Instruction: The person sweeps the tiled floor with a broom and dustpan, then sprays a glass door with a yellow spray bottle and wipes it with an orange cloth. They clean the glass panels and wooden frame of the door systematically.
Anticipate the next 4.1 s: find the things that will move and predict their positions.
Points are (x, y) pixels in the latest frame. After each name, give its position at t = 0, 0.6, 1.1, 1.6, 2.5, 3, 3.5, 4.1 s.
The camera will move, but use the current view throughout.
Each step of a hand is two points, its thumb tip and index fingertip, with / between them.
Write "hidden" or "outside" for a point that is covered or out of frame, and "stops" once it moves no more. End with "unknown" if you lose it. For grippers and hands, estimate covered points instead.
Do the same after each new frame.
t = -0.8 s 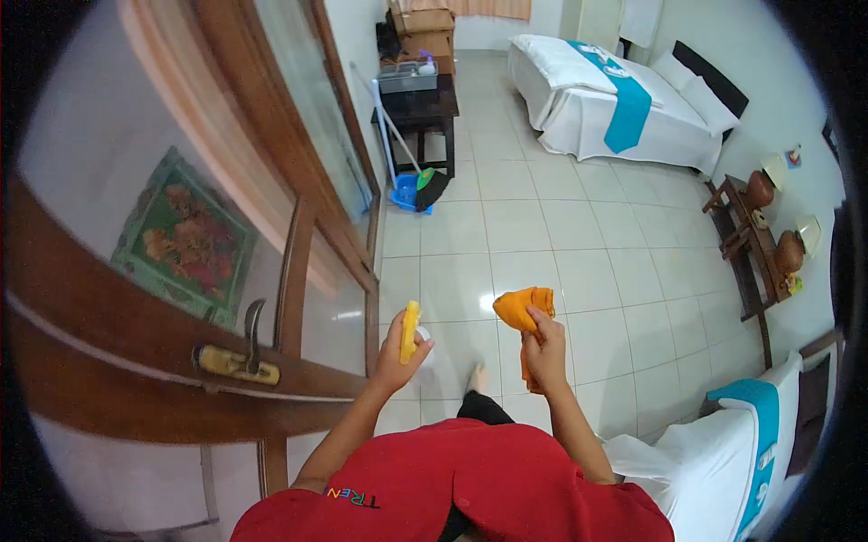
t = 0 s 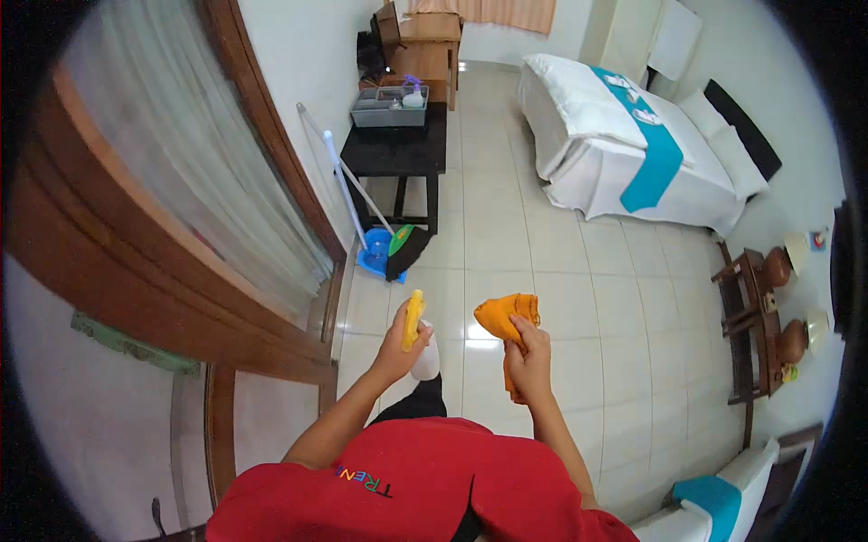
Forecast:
white spray bottle with yellow nozzle: (422, 346) (457, 162) (475, 104) (426, 70) (377, 74) (379, 93) stops
orange cloth: (509, 322) (533, 173) (530, 112) (486, 85) (422, 85) (415, 102) stops
left hand: (428, 328)/(414, 296) (466, 161)/(454, 139) (475, 105)/(462, 94) (421, 73)/(405, 68) (368, 76)/(359, 77) (373, 98)/(358, 97) (378, 88)/(363, 86) (471, 75)/(470, 79)
right hand: (513, 339)/(514, 315) (536, 187)/(538, 168) (536, 121)/(532, 108) (494, 90)/(487, 81) (427, 84)/(420, 83) (416, 98)/(411, 100) (415, 100)/(409, 102) (457, 101)/(460, 104)

